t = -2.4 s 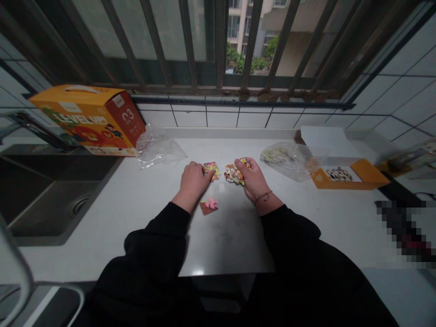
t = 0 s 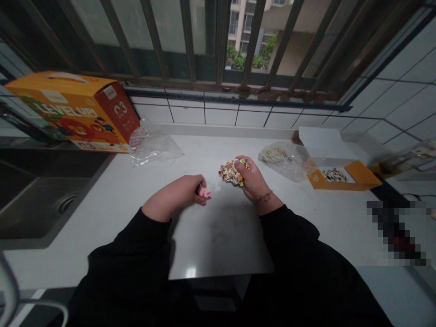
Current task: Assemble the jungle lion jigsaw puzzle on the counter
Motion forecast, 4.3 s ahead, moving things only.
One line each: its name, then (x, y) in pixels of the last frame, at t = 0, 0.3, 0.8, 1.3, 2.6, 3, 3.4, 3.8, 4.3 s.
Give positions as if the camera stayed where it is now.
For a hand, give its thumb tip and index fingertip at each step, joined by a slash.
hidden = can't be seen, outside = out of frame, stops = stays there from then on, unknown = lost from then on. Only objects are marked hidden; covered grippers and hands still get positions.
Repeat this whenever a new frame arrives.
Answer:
stack of colourful puzzle pieces: (232, 174) (230, 175) (226, 174) (221, 175) (224, 174) (223, 178) (218, 196) (224, 185) (231, 171)
clear plastic bag: (153, 145) (153, 145) (153, 145) (153, 145) (168, 135) (186, 147) (213, 155) (194, 150) (211, 154)
left hand: (203, 203)/(202, 194) (204, 195)/(194, 190) (215, 174)/(218, 172) (210, 157)/(215, 162) (176, 155)/(175, 148) (190, 160)/(183, 165) (205, 175)/(207, 176) (201, 164)/(201, 166) (214, 170)/(216, 169)
right hand: (235, 162)/(237, 160) (232, 164)/(234, 161) (218, 181)/(227, 163) (210, 194)/(218, 158) (214, 187)/(220, 164) (211, 192)/(215, 167) (218, 205)/(204, 175) (221, 188)/(215, 163) (233, 164)/(226, 153)

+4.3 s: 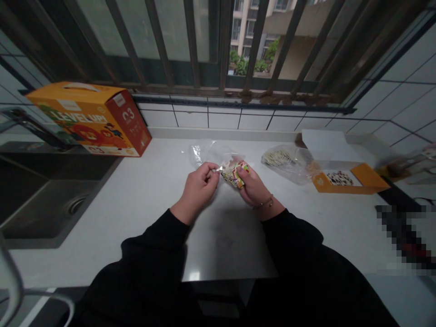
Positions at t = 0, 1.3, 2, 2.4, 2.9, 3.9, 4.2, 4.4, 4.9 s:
stack of colourful puzzle pieces: (234, 174) (223, 169) (199, 151) (200, 153) (170, 144) stops
clear plastic bag: (215, 157) (227, 170) (197, 155) (200, 155) (169, 145) (170, 149) stops
clear plastic bag: (290, 162) (290, 162) (290, 162) (290, 162) (293, 161) (232, 184) (228, 176) (235, 156) (262, 146)
green-backed jungle puzzle pieces: (277, 158) (277, 158) (277, 158) (277, 158) (272, 160) (234, 176) (230, 187) (233, 192) (235, 196)
left hand: (218, 172)/(219, 172) (236, 195)/(239, 195) (202, 165)/(202, 161) (221, 179)/(227, 169) (183, 160)/(180, 151) (217, 164)/(213, 176) (213, 159)/(213, 162) (207, 155)/(208, 148) (231, 178)/(232, 166)
right hand: (236, 167)/(230, 156) (231, 167)/(226, 158) (237, 168)/(234, 166) (235, 170)/(237, 166) (264, 162)/(269, 154) unknown

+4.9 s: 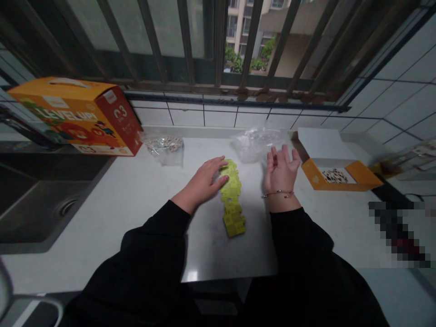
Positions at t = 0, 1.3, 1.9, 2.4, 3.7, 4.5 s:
clear plastic bag: (259, 144) (281, 153) stops
green-backed jungle puzzle pieces: (232, 195) (220, 179) (219, 179) (230, 169) (220, 169) (218, 163)
left hand: (227, 178)/(229, 165) (217, 176)/(207, 160) (219, 171)/(217, 165) (224, 171)/(223, 164) (208, 157)/(204, 151) (214, 155)/(209, 145)
right hand: (281, 150)/(294, 146) (224, 206)/(223, 179) (221, 195)/(220, 177) (226, 180)/(228, 166) (230, 155)/(234, 155) (221, 155)/(222, 144)

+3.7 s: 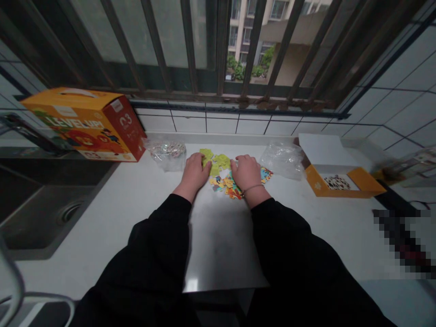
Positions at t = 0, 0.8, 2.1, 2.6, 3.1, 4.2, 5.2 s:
green-backed jungle puzzle pieces: (222, 174) (220, 169) (230, 169) (230, 170) (229, 171) (216, 173) (229, 178)
left hand: (210, 163)/(206, 157) (217, 161)/(211, 150) (219, 159)/(210, 155) (224, 166)/(220, 157) (224, 166)/(218, 156) (205, 172)/(207, 164) (210, 178)/(211, 170)
right hand: (232, 161)/(236, 161) (223, 160)/(224, 149) (233, 149)/(237, 143) (232, 151)/(233, 150) (229, 155)/(232, 155) (205, 185)/(207, 166) (280, 168)/(285, 168)

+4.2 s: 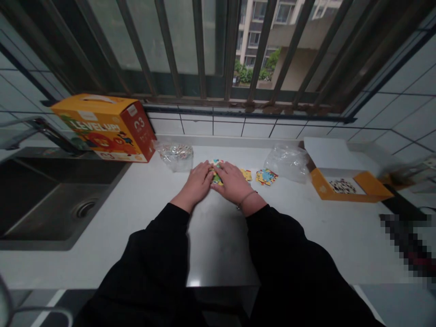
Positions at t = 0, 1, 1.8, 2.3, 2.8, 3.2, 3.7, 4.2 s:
green-backed jungle puzzle pieces: (221, 174) (235, 179) (235, 179) (237, 181) (237, 183) (234, 183) stops
left hand: (211, 173)/(213, 165) (216, 179)/(217, 171) (219, 178)/(212, 167) (226, 183)/(221, 171) (230, 189)/(221, 170) (230, 186)/(225, 171) (219, 183)/(219, 171) (210, 195)/(215, 181)
right hand: (211, 185)/(213, 168) (285, 170)/(289, 170) (261, 177)/(261, 167) (247, 182)/(248, 170) (246, 183)/(249, 170) (238, 188)/(238, 172) (218, 211)/(220, 186) (236, 223)/(241, 197)

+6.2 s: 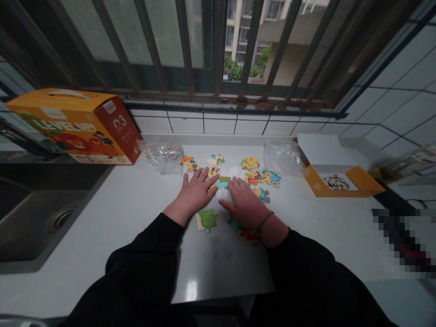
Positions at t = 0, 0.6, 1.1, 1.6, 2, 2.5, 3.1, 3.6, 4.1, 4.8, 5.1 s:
green-backed jungle puzzle pieces: (225, 189) (227, 188) (232, 190) (232, 190) (232, 190) (232, 191) (232, 191) (232, 191) (232, 191) (236, 191) (237, 191)
left hand: (216, 187)/(218, 176) (220, 172)/(218, 163) (228, 176)/(231, 169) (225, 173)/(224, 166) (232, 178)/(233, 171) (227, 175)/(224, 168) (228, 177)/(228, 171) (226, 176)/(221, 165) (206, 165)/(199, 159) (200, 177)/(196, 169) (206, 184)/(203, 171)
right hand: (220, 200)/(229, 181) (224, 191)/(228, 174) (239, 176)/(248, 165) (241, 173)/(250, 164) (238, 175)/(244, 163) (244, 174)/(248, 170) (244, 175)/(250, 167) (262, 171)/(268, 169) (277, 180)/(276, 179) (273, 198)/(281, 188) (258, 203)/(256, 190)

